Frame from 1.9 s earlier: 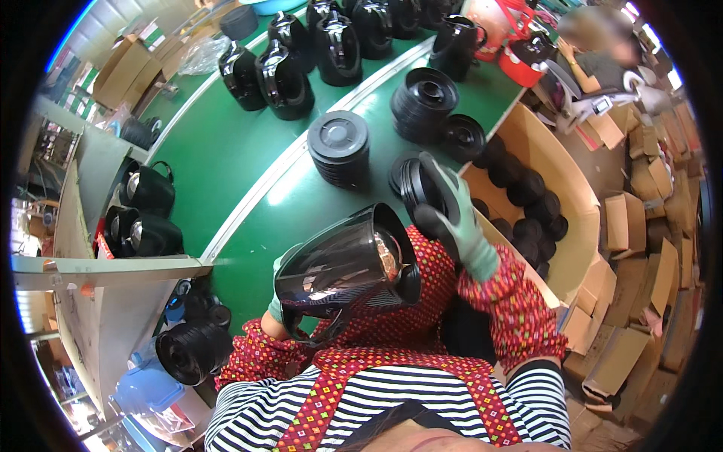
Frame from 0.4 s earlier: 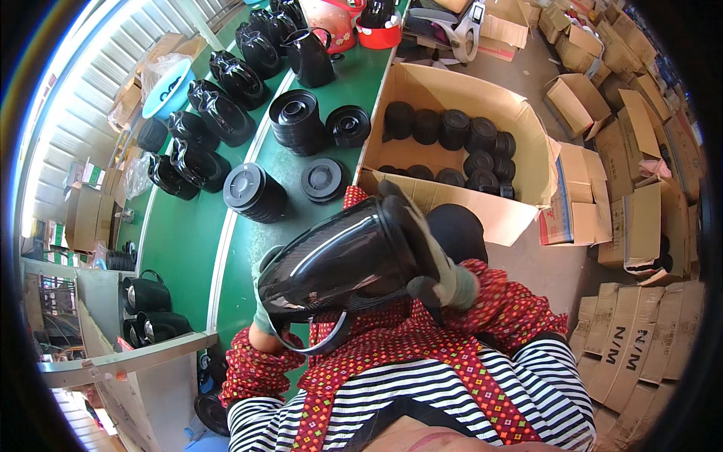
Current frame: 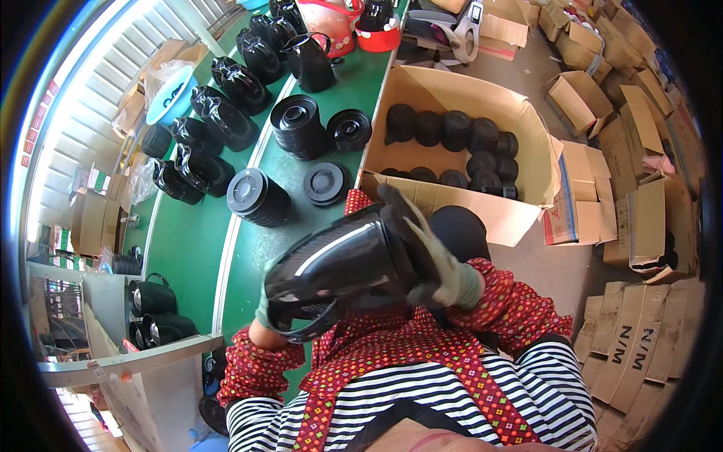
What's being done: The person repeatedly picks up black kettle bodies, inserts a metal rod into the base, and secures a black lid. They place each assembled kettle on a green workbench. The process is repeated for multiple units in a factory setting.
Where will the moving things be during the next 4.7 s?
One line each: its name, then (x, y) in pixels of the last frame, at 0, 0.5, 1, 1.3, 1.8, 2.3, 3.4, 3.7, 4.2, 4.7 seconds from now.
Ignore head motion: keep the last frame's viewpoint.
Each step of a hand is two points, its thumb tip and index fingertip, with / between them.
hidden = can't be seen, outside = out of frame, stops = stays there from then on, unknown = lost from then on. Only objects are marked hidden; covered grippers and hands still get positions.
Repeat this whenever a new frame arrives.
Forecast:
black kettle body: (337, 267) (344, 275) (355, 268) (342, 272) (363, 270) (366, 268) (413, 296) (396, 281) (392, 264) (388, 249)
round black base lid: (409, 246) (411, 259) hidden hidden hidden hidden (403, 253) (392, 251) hidden hidden
metal T-handle wrench: hidden hidden hidden hidden hidden (288, 275) (301, 266) (311, 239) (344, 236) (394, 231)
left hand: (303, 277)/(292, 249) (336, 269)/(340, 242) (306, 258)/(301, 240) (320, 249)/(310, 217) (356, 311)/(368, 252) (376, 308)/(383, 264) (289, 294)/(280, 263) (293, 272)/(289, 235) (425, 258)/(441, 213) (476, 271)/(485, 232)
right hand: (416, 272)/(399, 191) (398, 308)/(378, 224) (413, 218)/(390, 208) (387, 253)/(379, 211) (412, 297)/(376, 259) (410, 295)/(375, 274) (425, 246)/(424, 242) (406, 248)/(404, 236) (378, 228)/(365, 218) (385, 247)/(368, 230)

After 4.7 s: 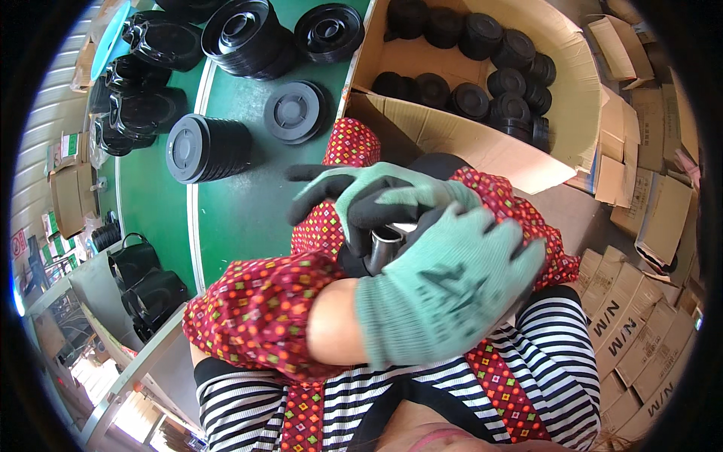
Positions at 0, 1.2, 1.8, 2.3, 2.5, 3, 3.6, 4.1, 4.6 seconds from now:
black kettle body: (378, 258) (426, 264) (388, 301) (388, 301) (388, 301) (372, 276) (353, 248) (423, 260) (387, 305)
round black base lid: hidden hidden (418, 258) (418, 258) (418, 258) (389, 248) (357, 236) (426, 233) (382, 249)
metal T-handle wrench: (387, 237) hidden (368, 232) (402, 215) (407, 212) (394, 217) (381, 223) (352, 283) (244, 219)
left hand: (497, 301)/(522, 245) (427, 333)/(452, 181) (371, 213)/(384, 146) (376, 236)/(385, 183) (381, 248)/(390, 221) (479, 260)/(492, 199) (446, 344)/(468, 301) (390, 284)/(405, 255) (285, 204)/(279, 169)
right hand: (375, 232)/(349, 209) (372, 213)/(353, 184) (384, 242)/(389, 199) (433, 196)/(392, 169) (386, 155)/(346, 124) (337, 229)/(300, 214) (370, 220)/(350, 209) (372, 175)/(354, 146) (413, 288)/(390, 228)

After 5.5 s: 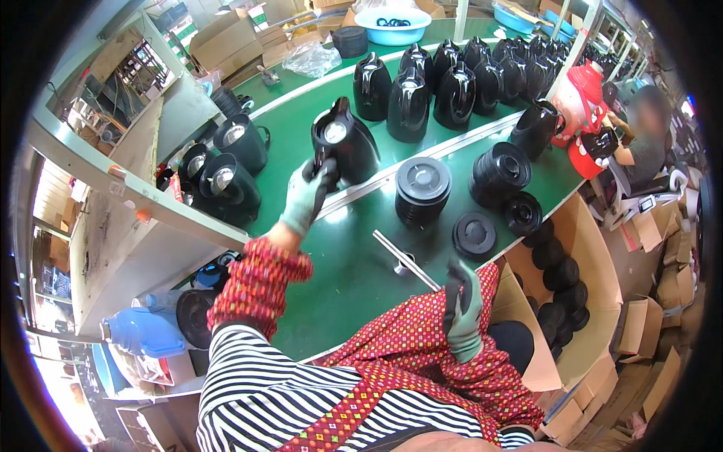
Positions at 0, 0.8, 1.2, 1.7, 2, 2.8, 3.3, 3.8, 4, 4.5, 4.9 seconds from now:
black kettle body: (346, 145) (366, 121) stops
black kettle body: (242, 142) (233, 140) (235, 130) (256, 125) (291, 138) (412, 322) (388, 289) (417, 306) (438, 316) (455, 326) (475, 356)
round black base lid: (474, 235) (474, 235) (474, 235) (474, 235) (474, 235) (474, 235) (473, 235) (487, 310) (503, 333) (508, 348) (503, 358)
left hand: (335, 163)/(335, 163) (271, 125)/(238, 119) (249, 124)/(225, 109) (264, 126)/(254, 111) (296, 177)/(291, 135) (394, 323)/(417, 295) (384, 296)/(392, 268) (412, 323)/(427, 293) (418, 333)/(433, 301) (418, 309)/(427, 270) (443, 331)/(454, 288)
right hand: (449, 284)/(457, 264) (440, 291)/(442, 278) (440, 289)/(441, 279) (427, 291)/(430, 274) (397, 234)/(413, 196) (476, 340)/(463, 299) (451, 245)/(470, 210) (476, 335)/(503, 271) (477, 364)/(511, 296) (509, 328)/(503, 300) (509, 323)/(503, 300)

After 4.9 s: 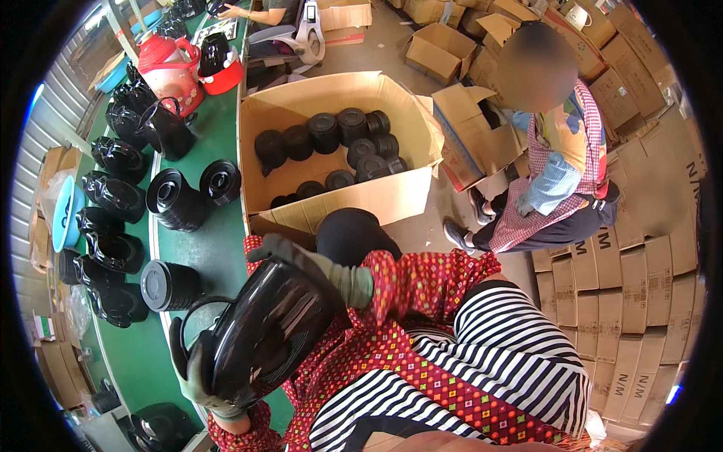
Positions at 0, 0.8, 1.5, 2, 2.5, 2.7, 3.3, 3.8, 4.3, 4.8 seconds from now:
black kettle body: (269, 333) (273, 296) (276, 300) (260, 291) (255, 296) (263, 299) (262, 313) (261, 312) (269, 296) (265, 312)
round black base lid: (307, 282) (286, 255) (303, 256) (310, 238) (290, 241) (307, 242) (281, 282) (284, 274) (313, 243) (307, 258)
left hand: (241, 352)/(199, 336) (264, 328)/(240, 305) (279, 317)/(262, 292) (235, 309)/(210, 291) (230, 315)/(209, 302) (226, 316)/(205, 307) (281, 311)/(273, 278) (276, 321)/(264, 290) (247, 317)/(222, 300) (221, 325)/(194, 302)
right hand: (271, 268)/(252, 263) (295, 292)/(261, 230) (324, 289)/(280, 218) (309, 214)/(284, 209) (296, 255)/(262, 205) (287, 232)/(271, 217) (310, 324)/(248, 257) (301, 312)/(260, 234) (298, 235)/(279, 220) (287, 239)/(262, 236)

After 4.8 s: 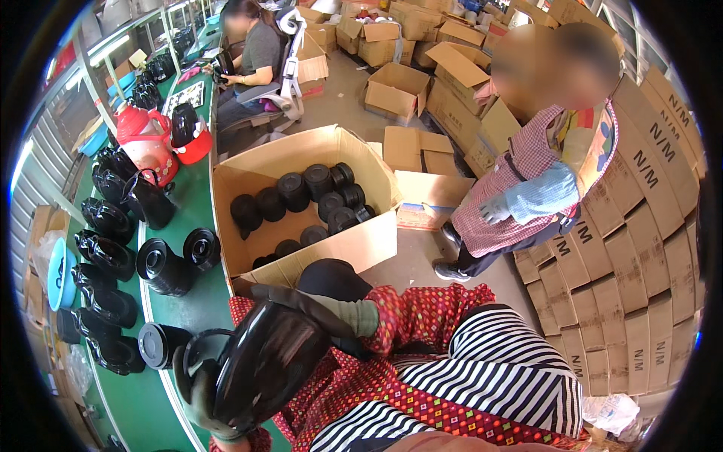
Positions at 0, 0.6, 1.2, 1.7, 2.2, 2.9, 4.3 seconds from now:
black kettle body: (267, 364) (254, 365) (258, 367) (270, 404) (265, 382) (263, 346) (284, 343)
round black base lid: (299, 314) (288, 312) (272, 318) (275, 368) (291, 336) (313, 298) hidden
left hand: (228, 378)/(200, 358) (226, 375)/(196, 358) (245, 377)/(221, 365) (287, 379)/(264, 357) (246, 390)/(209, 377) (213, 376)/(209, 349) (290, 387)/(222, 353)
right hand: (280, 299)/(257, 297) (301, 331)/(260, 276) (266, 347)/(246, 286) (305, 414)/(245, 358) (293, 359)/(258, 307) (302, 291)/(274, 271) (316, 272)/(276, 286)

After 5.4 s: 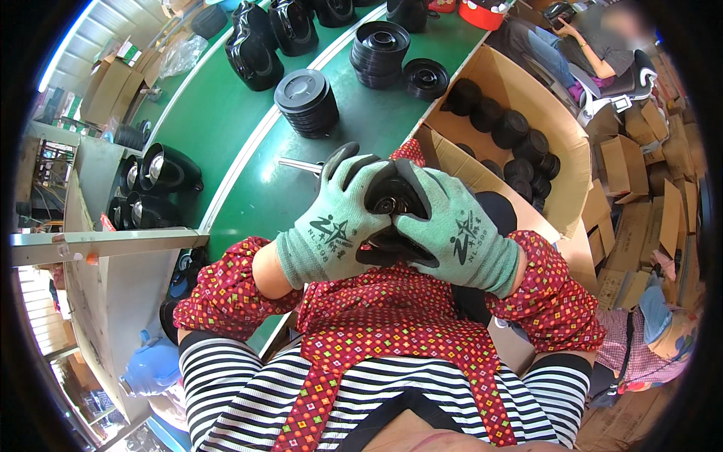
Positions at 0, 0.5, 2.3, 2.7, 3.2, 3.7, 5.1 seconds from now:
black kettle body: (393, 209) (418, 204) (483, 242) (461, 230) (392, 210) (353, 186) (316, 193)
round black base lid: hidden hidden (539, 246) (530, 237) (468, 198) (422, 155) (386, 129)
left hand: (382, 259)/(394, 218) (372, 250)/(359, 215) (432, 253)/(455, 196) (413, 204)/(425, 187) (377, 220)/(382, 193) (311, 190)/(309, 167) (315, 196)/(313, 168)
right hand: (401, 252)/(397, 219) (488, 204)/(485, 173) (527, 229)/(526, 209) (528, 214)/(509, 196) (461, 190)/(457, 154) (452, 132)/(426, 121) (451, 89)/(461, 96)

